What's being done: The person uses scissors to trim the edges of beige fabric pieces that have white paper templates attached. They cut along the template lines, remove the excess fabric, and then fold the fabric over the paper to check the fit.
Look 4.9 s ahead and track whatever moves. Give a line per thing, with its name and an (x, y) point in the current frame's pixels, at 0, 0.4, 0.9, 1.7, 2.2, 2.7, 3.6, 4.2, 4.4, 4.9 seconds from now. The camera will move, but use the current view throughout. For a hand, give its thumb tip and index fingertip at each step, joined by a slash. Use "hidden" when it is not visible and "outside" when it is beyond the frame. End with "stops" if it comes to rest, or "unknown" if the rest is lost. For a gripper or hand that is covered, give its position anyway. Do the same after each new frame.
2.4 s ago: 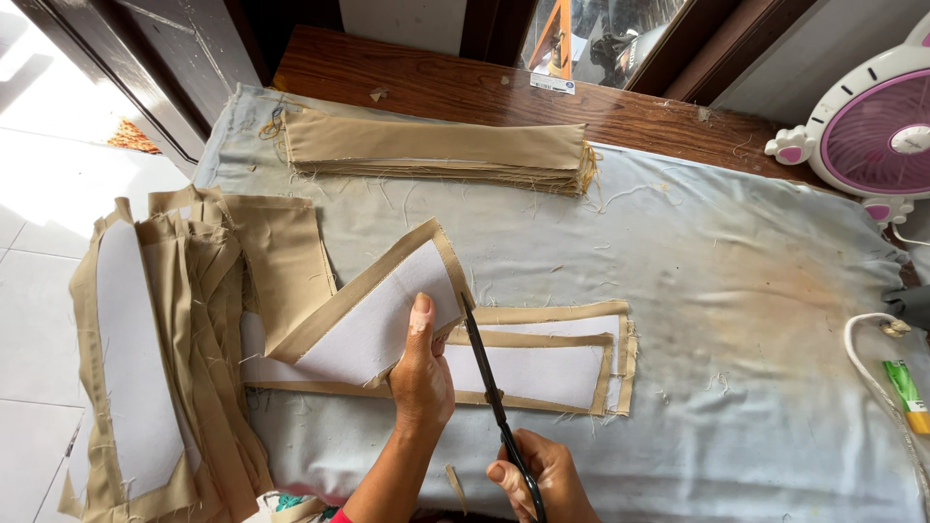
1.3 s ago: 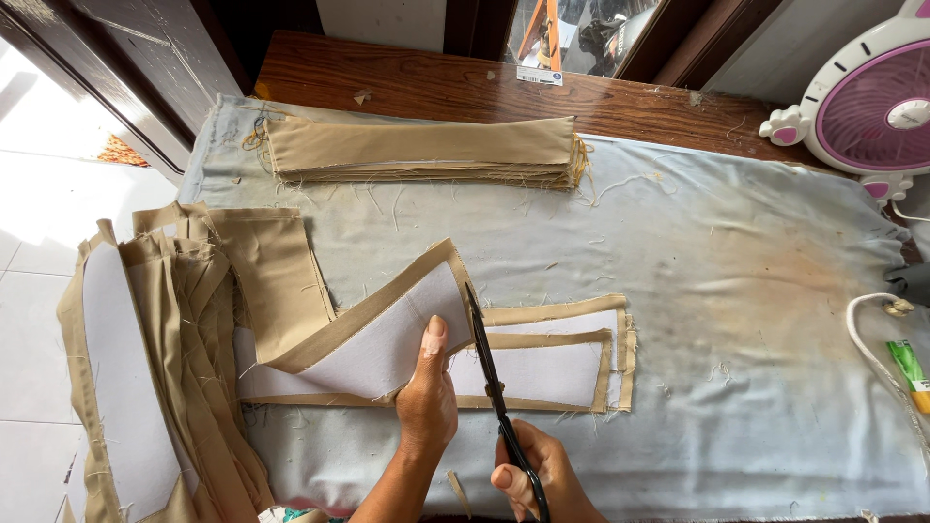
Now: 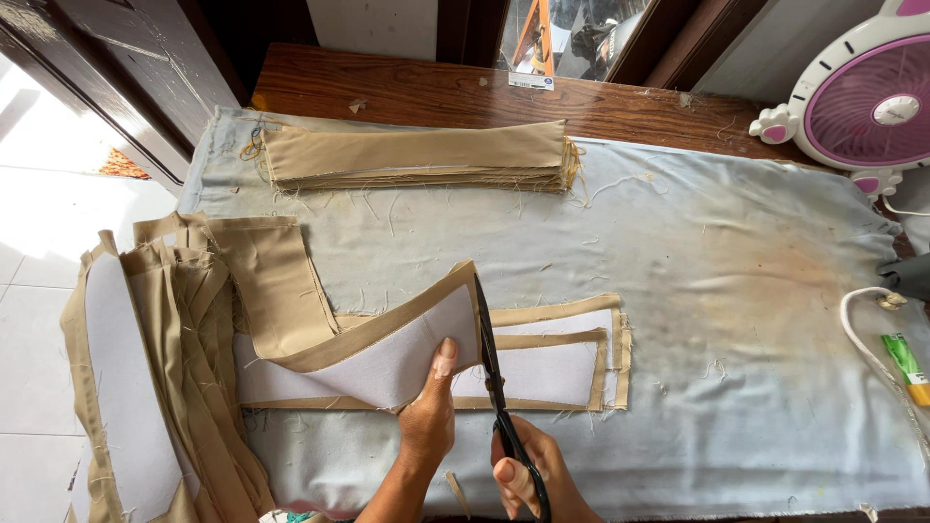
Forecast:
black scissors: (496, 384) (494, 386) (501, 381) (499, 387) (528, 393) (481, 440) (483, 430) (487, 431) (482, 422) (486, 413)
beige fabric piece with white template: (331, 360) (330, 360) (331, 360) (333, 359) (321, 158) (334, 241) (324, 263) (326, 261) (350, 263) (353, 261)
left hand: (449, 345)/(430, 318) (447, 345)/(428, 316) (455, 351)/(442, 327) (452, 349)/(440, 326) (419, 229)/(423, 208) (387, 315)/(388, 302) (388, 345)/(395, 327) (389, 347)/(396, 328) (408, 356)/(415, 342) (407, 353)/(399, 325)
right hand: (494, 466)/(504, 469) (485, 459)/(497, 467) (493, 460)/(506, 466) (485, 454)/(504, 467) (531, 481)/(525, 480) (504, 522)/(511, 520) (500, 505)/(517, 513) (494, 503)/(518, 513) (495, 501)/(510, 505) (492, 485)/(513, 496)

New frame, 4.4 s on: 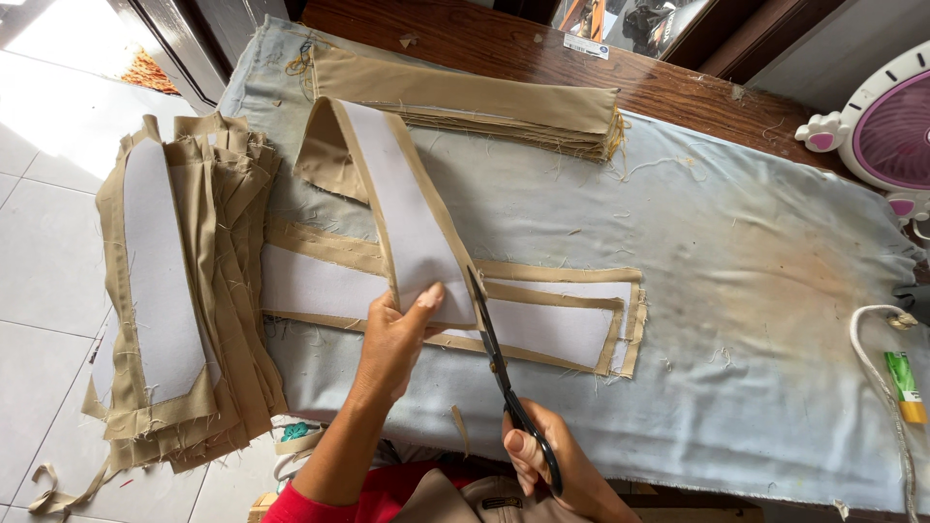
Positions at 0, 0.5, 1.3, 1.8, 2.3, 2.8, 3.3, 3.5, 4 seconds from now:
beige fabric piece with white template: (392, 189) (398, 186) (401, 192) (403, 193) (420, 204) (418, 201) (418, 201) (432, 211) (434, 220)
left hand: (436, 289)/(442, 279) (438, 284)/(430, 259) (416, 258)/(375, 196) (419, 258)/(377, 194) (439, 294)/(398, 221) (439, 296)/(398, 221) (439, 291)/(437, 223) (447, 308)/(440, 230) (449, 310)/(435, 232)
right hand: (502, 435)/(511, 444) (498, 424)/(515, 438) (495, 422)/(503, 434) (487, 421)/(509, 437) (496, 425)/(501, 434) (489, 421)/(502, 437) (494, 427)/(502, 438) (499, 422)/(499, 435) (490, 419)/(501, 438)

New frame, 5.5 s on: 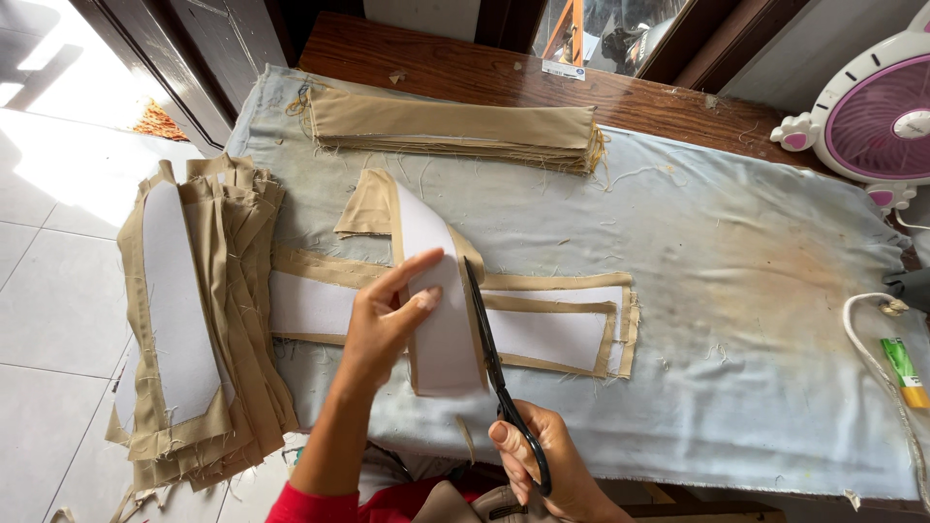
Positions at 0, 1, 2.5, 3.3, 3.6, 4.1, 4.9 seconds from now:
black scissors: (493, 363) (493, 346) (477, 322) (478, 315) (480, 316) (479, 311) (482, 323)
beige fabric piece with white template: (430, 244) (439, 263) (438, 296) (438, 294) (440, 302) (443, 308) (440, 311)
left hand: (437, 297)/(441, 251) (445, 304)/(426, 219) (412, 265)/(412, 196) (417, 288)/(403, 196) (420, 289)/(403, 196) (418, 277)/(417, 200) (422, 258)/(408, 201)
right hand: (488, 428)/(503, 445) (482, 403)/(500, 421) (470, 377)/(486, 404) (475, 383)/(494, 406) (473, 386)/(491, 406) (478, 382)/(482, 398) (471, 387)/(489, 409)

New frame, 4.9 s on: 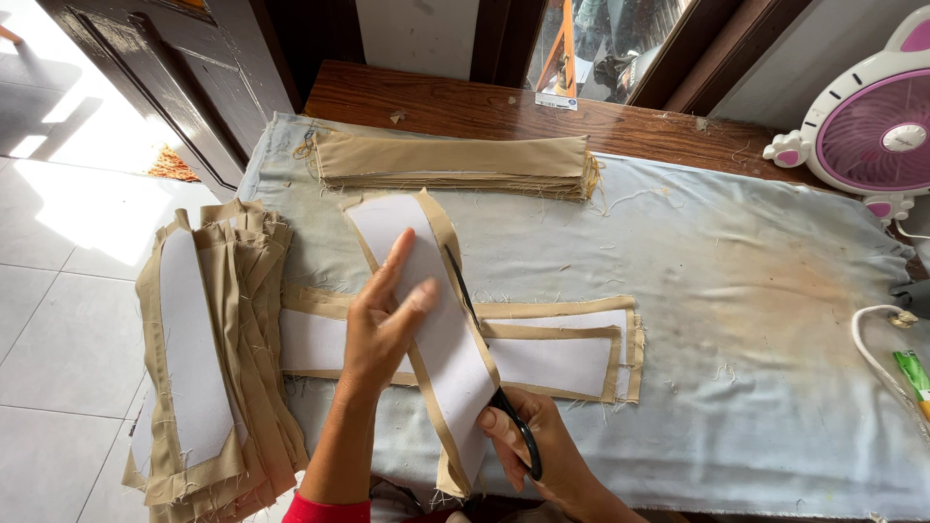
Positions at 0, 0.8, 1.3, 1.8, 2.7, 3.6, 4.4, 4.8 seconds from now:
black scissors: (487, 352) (481, 351) (478, 351) (491, 356) (506, 340) (508, 339) (550, 189) (540, 200)
beige fabric piece with white template: (445, 341) (446, 359) (442, 378) (462, 395) (476, 410) (477, 411) (472, 386) (371, 236)
left hand: (426, 291)/(410, 236) (432, 320)/(408, 240) (433, 308)/(416, 248) (449, 329)/(421, 253) (467, 352)/(453, 275) (467, 350)/(454, 275) (485, 366)/(469, 297) (329, 203)/(322, 207)
right hand: (478, 416)/(497, 437) (482, 417)/(495, 432) (483, 420)/(483, 424) (493, 412)/(470, 411) (515, 400)/(496, 423) (502, 399)/(511, 424) (515, 223)/(519, 226) (502, 236)/(505, 254)

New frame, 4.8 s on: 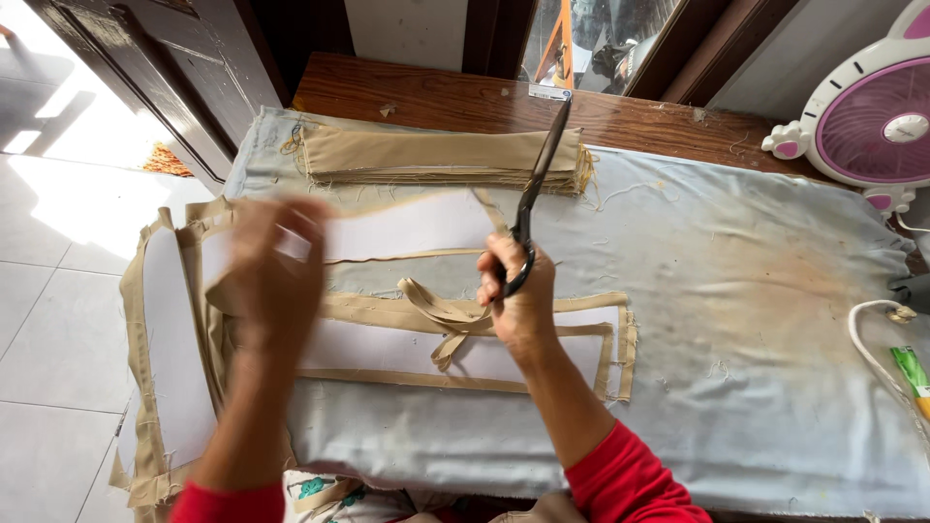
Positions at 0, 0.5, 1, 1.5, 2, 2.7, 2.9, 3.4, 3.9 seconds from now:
black scissors: (529, 198) (508, 229) (485, 353) (482, 328) stops
beige fabric piece with white template: (356, 235) (295, 264) (237, 276) (240, 285) (244, 285) (252, 286) (253, 287) (253, 293) (265, 296)
left hand: (310, 203)/(303, 207) (438, 255)/(455, 252) (369, 227)/(394, 219) (382, 237)/(411, 234) (385, 241)/(412, 235) (397, 254)/(419, 247) (399, 257)/(419, 249) (397, 258)/(420, 248) (413, 273)/(427, 263)
right hand: (491, 234)/(494, 253) (482, 285)/(488, 300) (504, 421)/(504, 422) (492, 398)/(503, 408) (491, 399)/(508, 410) (496, 403)/(503, 412) (494, 399)/(500, 409) (486, 402)/(500, 416) (486, 402)/(505, 414)

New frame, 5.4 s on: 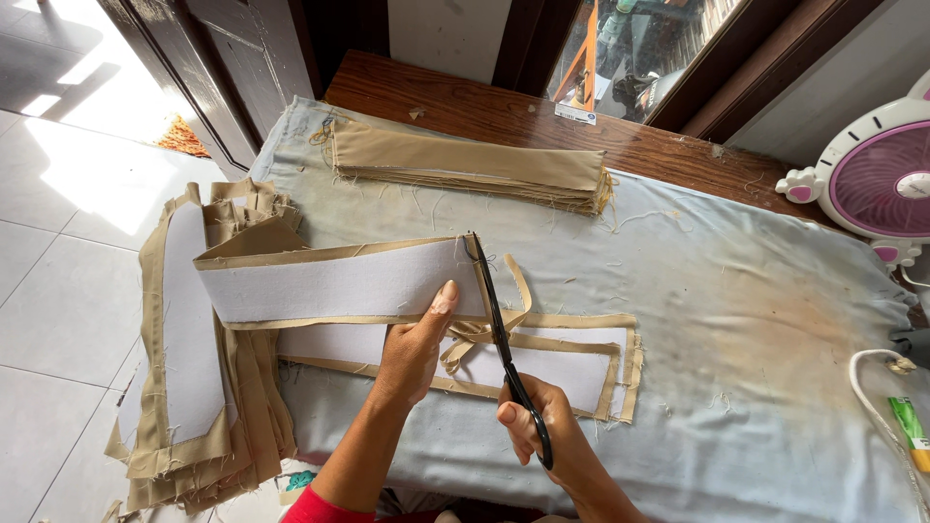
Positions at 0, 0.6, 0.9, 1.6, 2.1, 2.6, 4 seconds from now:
black scissors: (501, 337) (500, 335) (500, 335) (509, 383) (502, 377) (507, 373) (544, 140)
beige fabric piece with white template: (298, 286) (301, 286) (301, 287) (277, 249) (272, 248) (275, 248) (387, 257)
left hand: (454, 292)/(465, 286) (455, 297)/(465, 288) (452, 296)/(462, 286) (412, 241)/(440, 244) (406, 244)/(435, 249) (412, 244)/(444, 255) (398, 300)/(362, 233)
right hand: (495, 407)/(509, 421) (494, 407)/(511, 421) (494, 397)/(505, 417) (524, 452)/(531, 467) (517, 449)/(533, 461) (514, 440)/(534, 449) (529, 222)/(534, 208)

